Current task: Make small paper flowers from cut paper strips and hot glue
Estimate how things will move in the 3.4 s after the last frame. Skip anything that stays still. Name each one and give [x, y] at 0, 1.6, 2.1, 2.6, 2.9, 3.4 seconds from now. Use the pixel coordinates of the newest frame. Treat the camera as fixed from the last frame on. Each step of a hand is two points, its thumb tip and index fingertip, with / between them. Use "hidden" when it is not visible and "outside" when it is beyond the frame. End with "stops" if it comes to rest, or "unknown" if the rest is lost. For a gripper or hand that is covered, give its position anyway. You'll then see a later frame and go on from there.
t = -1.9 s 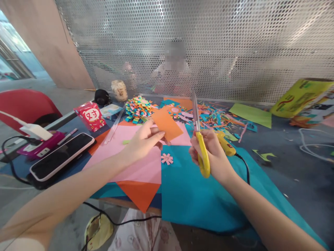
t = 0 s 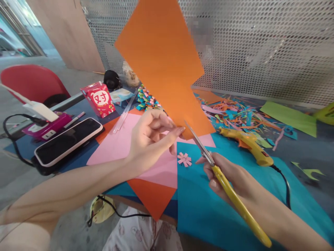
yellow and red scissors: [217, 172] hidden hidden [226, 178] stops
notched orange paper sheet: [163, 66] [172, 107] [173, 108] [173, 107] stops
left hand: [187, 129]/[165, 126] [188, 131]/[183, 133] [181, 132]/[184, 132] [180, 132]/[188, 134] stops

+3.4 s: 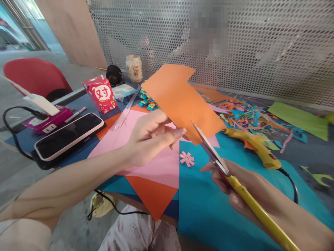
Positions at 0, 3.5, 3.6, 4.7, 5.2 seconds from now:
yellow and red scissors: [231, 179] hidden [226, 173] hidden [227, 172]
notched orange paper sheet: [180, 100] [182, 97] [182, 97] [186, 91] [189, 101]
left hand: [186, 131]/[193, 133] [186, 129]/[187, 140] [187, 128]/[186, 140] [180, 118]/[177, 137] [183, 123]/[180, 141]

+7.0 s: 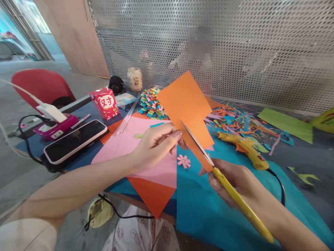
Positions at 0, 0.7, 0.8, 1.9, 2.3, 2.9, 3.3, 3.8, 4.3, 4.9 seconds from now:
yellow and red scissors: [216, 171] [215, 170] [215, 170] [214, 174] [220, 163] [217, 166] [217, 166] [213, 163] [212, 162] [247, 150]
notched orange paper sheet: [186, 110] [186, 114] [186, 112] [185, 122] [180, 96] [186, 115] [189, 116] [189, 112] [195, 113] [162, 119]
left hand: [182, 132]/[181, 145] [184, 136]/[183, 151] [184, 137]/[183, 152] [172, 111]/[168, 114] [170, 110]/[162, 113] [186, 128]/[176, 128] [186, 130]/[181, 127] [182, 126]/[177, 124] [181, 128]/[178, 126] [153, 121]/[152, 121]

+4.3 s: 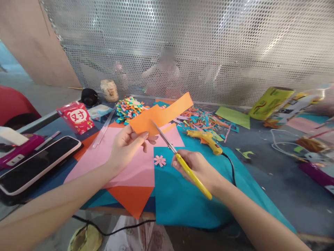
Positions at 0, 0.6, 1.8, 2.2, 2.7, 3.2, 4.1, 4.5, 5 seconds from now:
yellow and red scissors: [177, 155] [201, 143] [199, 143] [198, 142] [193, 142] [182, 147] [173, 155] stops
notched orange paper sheet: [157, 118] [136, 125] [129, 125] stops
orange paper strip: [168, 128] [168, 128] [174, 143] [167, 141] [177, 151] [152, 121] [156, 131] stops
left hand: [148, 131]/[146, 130] [129, 128]/[128, 128] [173, 144]/[172, 136] [165, 134]/[165, 128] [171, 153]/[172, 143] [151, 125]/[147, 121] [160, 133]/[157, 138] [162, 134]/[158, 139] [160, 136]/[159, 136]
right hand: [167, 161]/[176, 168] [188, 137]/[186, 149] [180, 138]/[185, 148] [178, 139]/[186, 146] [176, 146]/[186, 143] [174, 150]/[182, 149] [168, 158]/[176, 159] [168, 159]/[175, 160] [169, 159]/[178, 161]

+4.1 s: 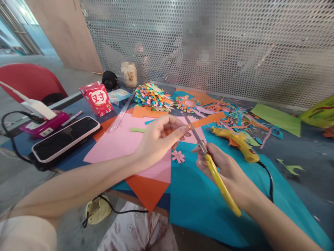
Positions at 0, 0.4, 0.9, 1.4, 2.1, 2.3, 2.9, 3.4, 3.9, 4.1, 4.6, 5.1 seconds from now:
yellow and red scissors: [208, 158] [208, 158] [210, 157] [211, 157] [220, 149] [221, 154] [224, 156] [220, 149] stops
orange paper strip: [201, 122] [204, 125] [203, 122] [205, 122] [177, 136] hidden hidden hidden hidden hidden hidden hidden
short orange paper strip piece: hidden hidden hidden hidden [202, 147] [202, 147] [202, 147] [202, 147] [206, 145] [208, 145] [199, 148] [196, 152]
small pink paper flower: [178, 157] [178, 157] [178, 157] [178, 157] [178, 157] [178, 157] [178, 157] [178, 157] [178, 157] [179, 153] [181, 142] [185, 144]
left hand: [190, 126]/[184, 132] [191, 127]/[186, 133] [188, 129]/[187, 130] [188, 129]/[186, 128] [176, 134]/[176, 135] [176, 138]/[181, 130] [185, 139]/[199, 134] [183, 146]/[200, 126] [183, 174]/[188, 143] [178, 160]/[181, 154] [181, 141]/[178, 138] [183, 142]/[180, 139]
right hand: [192, 157]/[200, 160] [194, 158]/[198, 161] [194, 158]/[203, 162] [196, 157]/[203, 163] [211, 145]/[220, 153] [213, 153]/[221, 154] [213, 149]/[222, 150] [197, 150]/[191, 139] [203, 144]/[197, 143] [202, 146]/[198, 144] [192, 150]/[190, 152] [191, 153]/[186, 151]

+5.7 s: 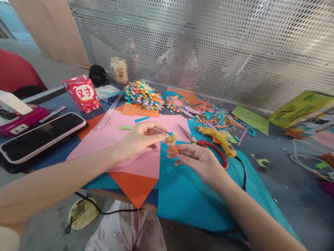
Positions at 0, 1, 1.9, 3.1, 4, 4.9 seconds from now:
yellow and red scissors: [203, 144] [203, 144] [199, 141] [191, 151] [203, 146] [210, 143]
short orange paper strip piece: [174, 148] [178, 146] [159, 124] [160, 126] hidden hidden
small pink paper flower: [171, 139] [170, 147] [164, 152] stops
left hand: [168, 136]/[167, 133] [174, 150]/[174, 148] [162, 127]/[164, 127] [161, 131]/[167, 130] [152, 133]/[153, 136] [151, 135]/[155, 136]
right hand: [174, 154]/[169, 149] [172, 151]/[178, 153] [191, 150]/[200, 146] [180, 158]/[191, 156] [187, 141]/[197, 150] [194, 138]/[203, 145]

